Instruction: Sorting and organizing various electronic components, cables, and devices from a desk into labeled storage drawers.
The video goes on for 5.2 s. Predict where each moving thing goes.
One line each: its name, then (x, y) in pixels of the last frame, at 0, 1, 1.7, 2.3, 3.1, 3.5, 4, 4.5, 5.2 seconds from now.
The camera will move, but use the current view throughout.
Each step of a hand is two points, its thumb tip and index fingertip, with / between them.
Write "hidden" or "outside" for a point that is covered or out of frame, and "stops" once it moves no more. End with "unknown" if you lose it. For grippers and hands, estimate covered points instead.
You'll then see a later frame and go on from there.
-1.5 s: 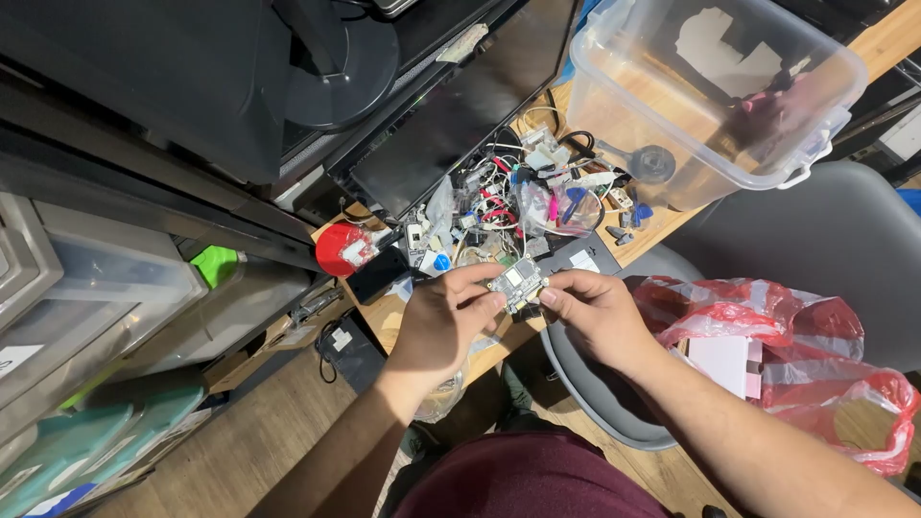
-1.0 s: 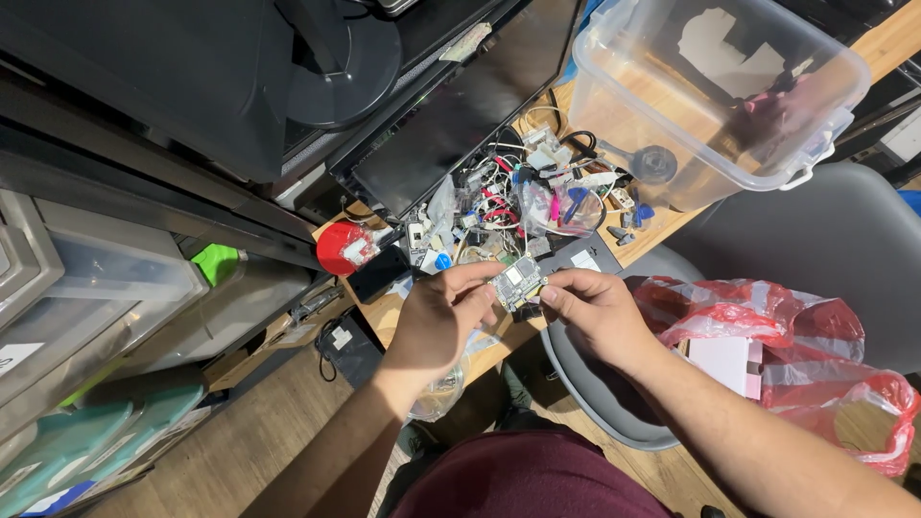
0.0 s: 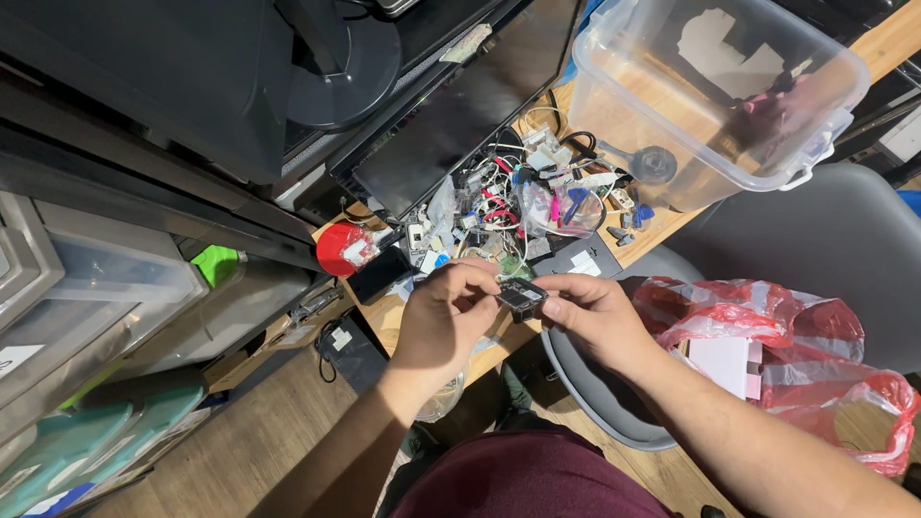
small circuit board: (520, 295) (525, 292) (542, 292) (542, 294) (531, 300) (525, 296) (535, 300) (538, 301) (551, 318)
left hand: (492, 299)/(496, 290) (505, 293)/(505, 278) (535, 319)/(539, 314) (537, 332)/(542, 325) (521, 306)/(513, 282) (516, 296)/(505, 280) (532, 309)/(525, 304) (529, 308)/(516, 306) (523, 306)/(549, 299)
right hand: (542, 305)/(532, 285) (551, 285)/(536, 278) (567, 287)/(548, 265) (569, 291)/(546, 263) (551, 291)/(542, 284) (564, 302)/(543, 296) (569, 290)/(549, 296) (571, 309)/(562, 298) (575, 329)/(575, 314)

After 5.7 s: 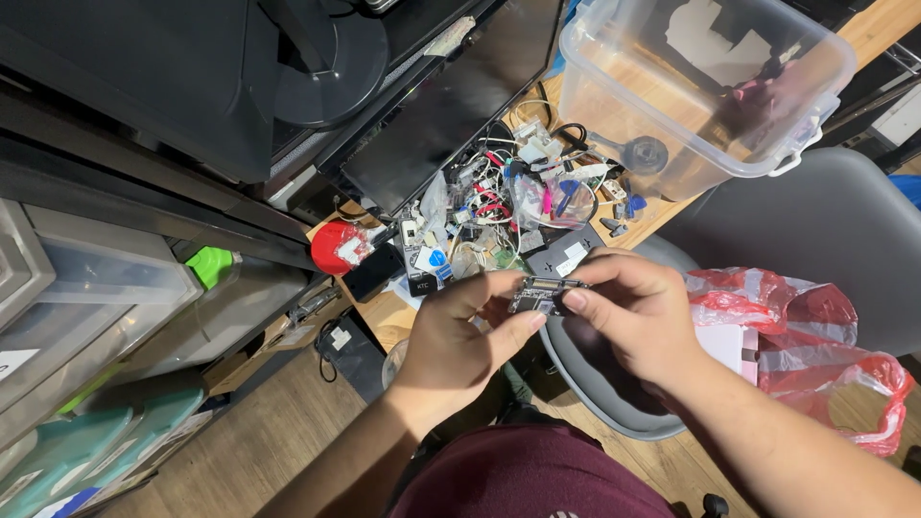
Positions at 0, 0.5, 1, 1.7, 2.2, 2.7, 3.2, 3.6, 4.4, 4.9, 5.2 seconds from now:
small circuit board: (544, 294) (546, 301) (550, 301) (553, 291) (544, 287) (548, 300) (546, 294) (545, 285) (535, 289) (523, 289) (528, 293)
left hand: (538, 314)/(529, 284) (552, 332)/(538, 268) (558, 332)/(536, 268) (551, 313)/(543, 258) (522, 284)/(530, 264) (525, 273)/(539, 261) (522, 274)/(535, 264) (527, 282)/(534, 256) (516, 287)/(530, 263) (505, 302)/(513, 257) (512, 311)/(517, 263)
right hand: (561, 297)/(562, 292) (566, 285)/(562, 288) (582, 273)/(563, 281) (591, 273)/(574, 285) (559, 323)/(554, 325) (542, 341)/(542, 352) (541, 334)/(541, 347) (536, 330)/(539, 342) (541, 333)/(537, 341) (556, 307)/(546, 314) (563, 298)/(551, 305)

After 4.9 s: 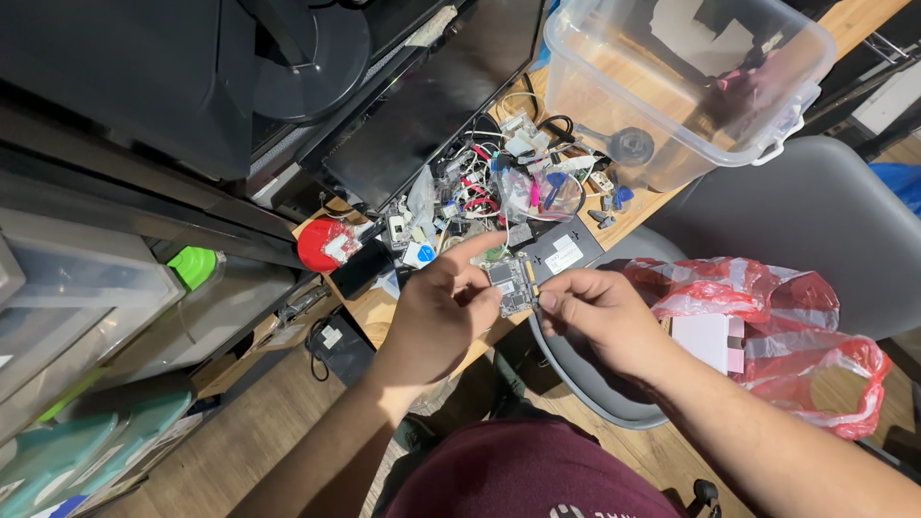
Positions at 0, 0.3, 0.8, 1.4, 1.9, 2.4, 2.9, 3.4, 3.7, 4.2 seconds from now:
small circuit board: (512, 283) (517, 287) (525, 303) (523, 300) (567, 272) (562, 267) stops
left hand: (494, 297)/(502, 252) (501, 306)/(506, 257) (519, 311)/(521, 297) (528, 319)/(513, 293) (479, 308)/(479, 284) (444, 305)/(447, 281) (391, 308)/(394, 287) (378, 304)/(374, 295) (411, 295)/(395, 288) (415, 281)/(399, 281)
right hand: (546, 301)/(536, 308) (553, 292)/(542, 299) (562, 302)/(547, 300) (541, 312)/(538, 301) (589, 278)/(589, 287) (581, 270)/(581, 273) (594, 274)/(590, 274) (550, 317)/(543, 311) (550, 332)/(543, 327) (560, 350)/(548, 341)

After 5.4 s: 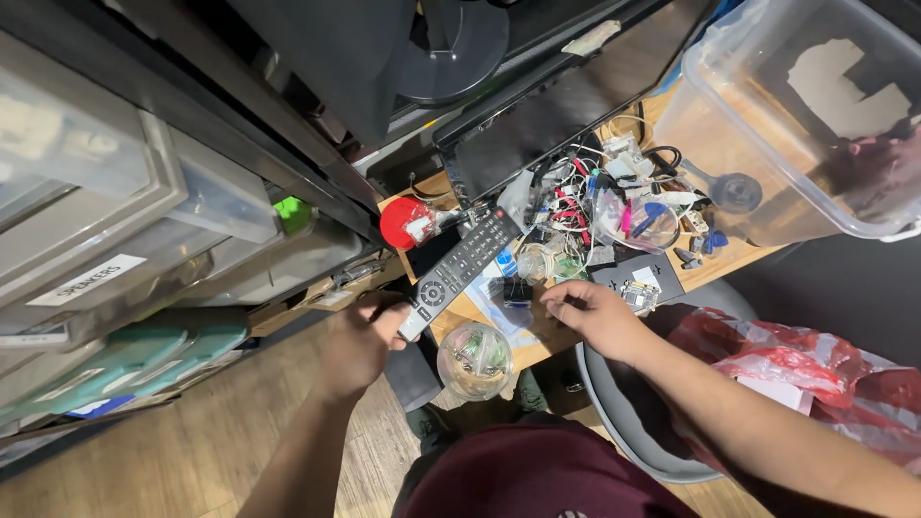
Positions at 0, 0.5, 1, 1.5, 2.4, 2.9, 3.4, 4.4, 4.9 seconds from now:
black remote control: (459, 272) (490, 278) (662, 235) (911, 134) (736, 149) (724, 148) stops
small clear bag with a dark chip: hidden hidden hidden hidden hidden hidden hidden (516, 191) (508, 272)
left hand: (409, 305)/(410, 306) (416, 310)/(425, 283) (521, 269)/(524, 246) (562, 264)/(567, 257) (516, 246)/(515, 244) (551, 240)/(548, 244) (531, 220)/(528, 216) (512, 215)/(505, 209) (484, 282)/(488, 268)
right hand: (553, 306)/(542, 300) (570, 288)/(568, 256) (731, 220)/(702, 224) outside (783, 158)/(785, 165) (806, 133)/(797, 135) (743, 234)/(730, 222) (666, 340)/(653, 327) (563, 328)/(557, 311)

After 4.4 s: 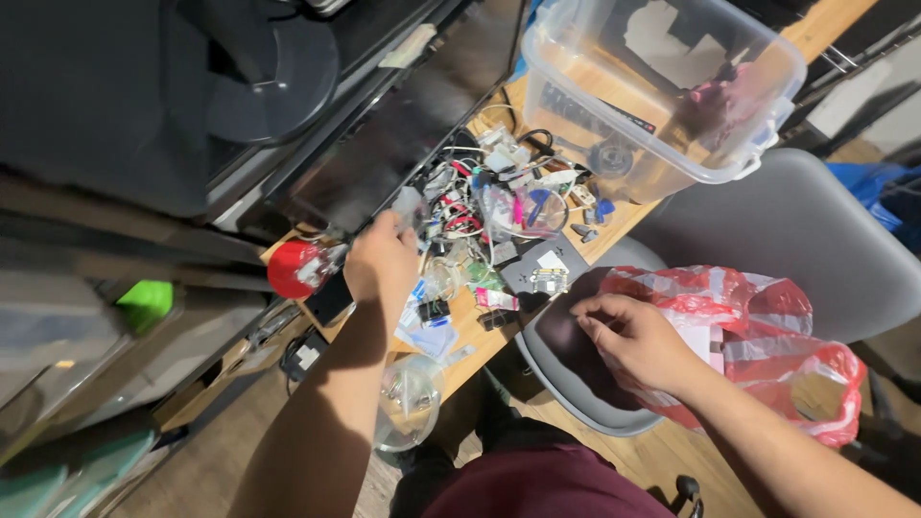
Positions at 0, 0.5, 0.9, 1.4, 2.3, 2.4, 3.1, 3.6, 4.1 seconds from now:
small clear bag with a dark chip: (409, 209) (412, 307) (378, 418) (348, 459) (414, 414) (417, 412) (402, 401) stops
left hand: (411, 235)/(403, 230) (386, 327)/(389, 309) (343, 460)/(349, 429) outside/(308, 470) (401, 424)/(398, 433) (407, 427)/(400, 434) (380, 414)/(380, 402) (369, 373)/(368, 363) (403, 323)/(414, 310)
right hand: (587, 324)/(573, 313) (487, 345)/(477, 326) (403, 416)/(398, 404) (409, 457)/(403, 444) (504, 301)/(497, 297) (515, 289)/(506, 285) (538, 355)/(532, 349) (531, 355)/(524, 351) (529, 356)/(518, 346)

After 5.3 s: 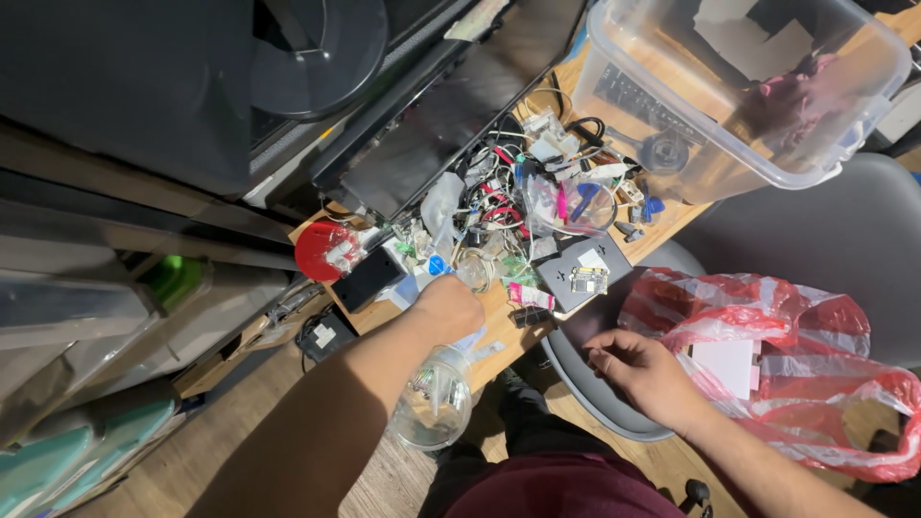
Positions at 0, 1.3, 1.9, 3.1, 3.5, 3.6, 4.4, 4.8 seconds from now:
blue and silver battery: hidden (516, 317) (565, 313) (654, 309) (765, 362) (785, 368) hidden hidden
left hand: (449, 308)/(448, 326) (508, 343)/(512, 320) (419, 308)/(436, 301) (549, 306)/(551, 296) (598, 326)/(603, 313) (611, 328)/(616, 315) (574, 326)/(571, 317) (553, 320)/(559, 311)
right hand: (592, 355)/(586, 354) (517, 318)/(512, 324) (571, 327)/(554, 286) (673, 315)/(658, 280) (781, 367)/(773, 333) (793, 377)/(797, 346) (772, 374)/(759, 374) (753, 322)/(759, 307)

